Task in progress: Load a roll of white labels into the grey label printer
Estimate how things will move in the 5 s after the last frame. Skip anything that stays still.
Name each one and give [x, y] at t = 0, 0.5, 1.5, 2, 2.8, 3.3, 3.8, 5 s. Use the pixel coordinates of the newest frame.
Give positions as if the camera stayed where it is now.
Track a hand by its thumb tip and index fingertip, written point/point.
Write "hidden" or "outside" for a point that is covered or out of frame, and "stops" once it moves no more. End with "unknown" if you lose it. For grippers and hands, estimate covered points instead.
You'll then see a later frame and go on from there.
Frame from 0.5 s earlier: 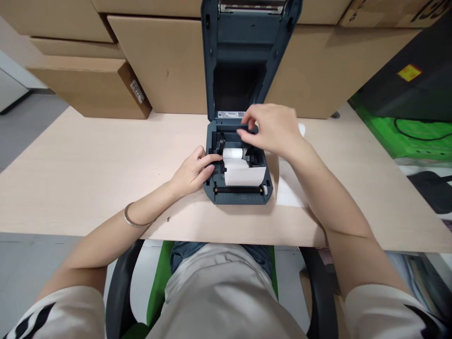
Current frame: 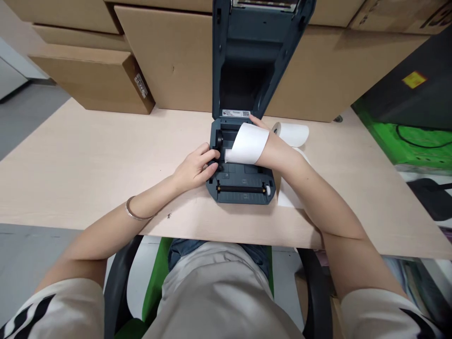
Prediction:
small narrow white label roll: [252, 136] [275, 110] [275, 137] stops
large wide white label roll: [291, 135] [291, 135] [291, 135] [299, 132] [249, 135] [243, 143] [238, 147] [239, 147]

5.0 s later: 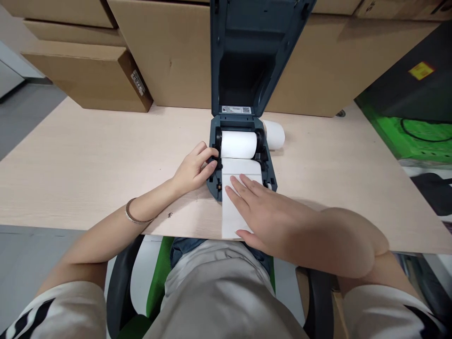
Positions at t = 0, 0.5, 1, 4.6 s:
grey label printer with hinged lid: [240, 118] [240, 118] [240, 118] [244, 152]
left hand: [217, 162]/[218, 160] [220, 189]/[237, 172] [225, 221]/[243, 193] [205, 198]/[229, 168]
right hand: [234, 228]/[223, 193] [250, 225]/[225, 196] unknown

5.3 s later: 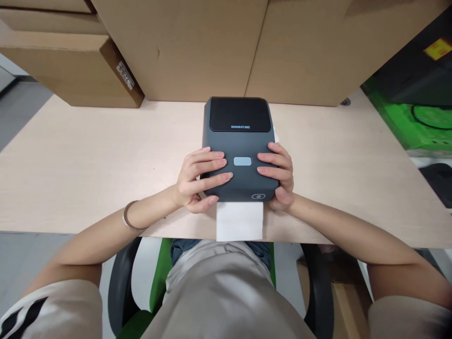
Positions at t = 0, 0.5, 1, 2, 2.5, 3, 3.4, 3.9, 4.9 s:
grey label printer with hinged lid: [240, 151] [240, 151] [240, 149] [241, 149] [240, 149] [248, 115] [248, 124] [241, 111] [237, 113]
large wide white label roll: [239, 220] [239, 220] [239, 220] [239, 220] [239, 220] [239, 220] [239, 220] [239, 220] [231, 140]
left hand: [215, 198]/[235, 180] [217, 198]/[234, 180] [217, 203]/[227, 169] [216, 209]/[218, 169] [214, 205]/[208, 152] [198, 193]/[194, 128] [205, 181]/[199, 137] [214, 177]/[215, 143] [213, 161]/[215, 149]

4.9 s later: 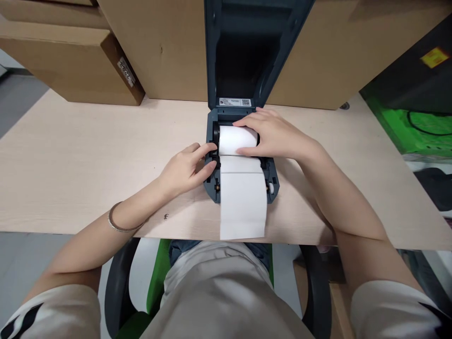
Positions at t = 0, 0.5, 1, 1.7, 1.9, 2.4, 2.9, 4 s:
small narrow white label roll: [273, 128] [273, 128] [273, 128] [273, 128] [273, 128] [272, 132] [274, 140] [275, 135]
large wide white label roll: [238, 140] [237, 141] [304, 89] [301, 124] stops
left hand: [216, 161]/[217, 149] [217, 163]/[215, 161] [217, 163]/[215, 161] [215, 164]/[227, 149] stops
right hand: [237, 152]/[231, 129] [240, 155]/[229, 129] [305, 119]/[310, 84] [299, 132]/[298, 113] [295, 122]/[294, 98] [266, 142]/[262, 129] [279, 119]/[267, 106] [272, 138]/[267, 132]

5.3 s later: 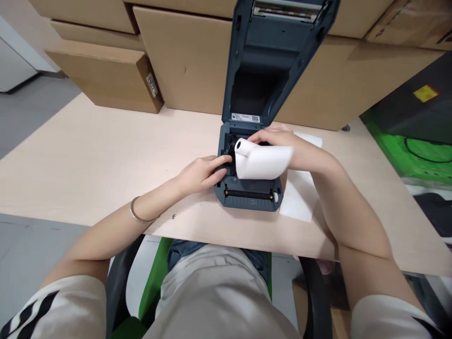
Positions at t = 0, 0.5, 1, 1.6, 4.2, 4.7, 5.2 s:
grey label printer with hinged lid: [249, 124] [249, 124] [249, 124] [249, 124] hidden [257, 125] [252, 158]
small narrow white label roll: [253, 153] [245, 158] [245, 158] [244, 158] [251, 218] stops
left hand: [226, 169]/[232, 161] [226, 170]/[231, 162] [225, 169]/[232, 159] [226, 170]/[233, 160] [228, 210]/[232, 225] [232, 210]/[231, 224] [227, 214]/[225, 216]

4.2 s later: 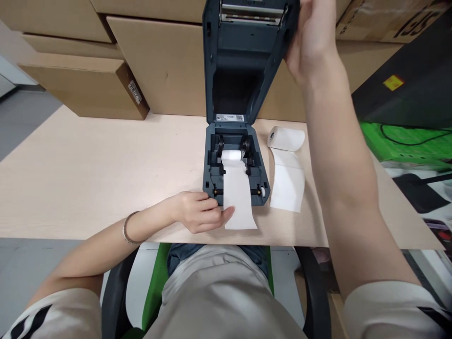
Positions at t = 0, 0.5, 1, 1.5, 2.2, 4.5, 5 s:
grey label printer with hinged lid: hidden [239, 125] [239, 158] [238, 160] [239, 161] [243, 149] [240, 137]
left hand: [220, 210]/[225, 224] [223, 209]/[224, 223] [220, 213]/[218, 216] [212, 214]/[233, 185] [225, 211]/[232, 193] unknown

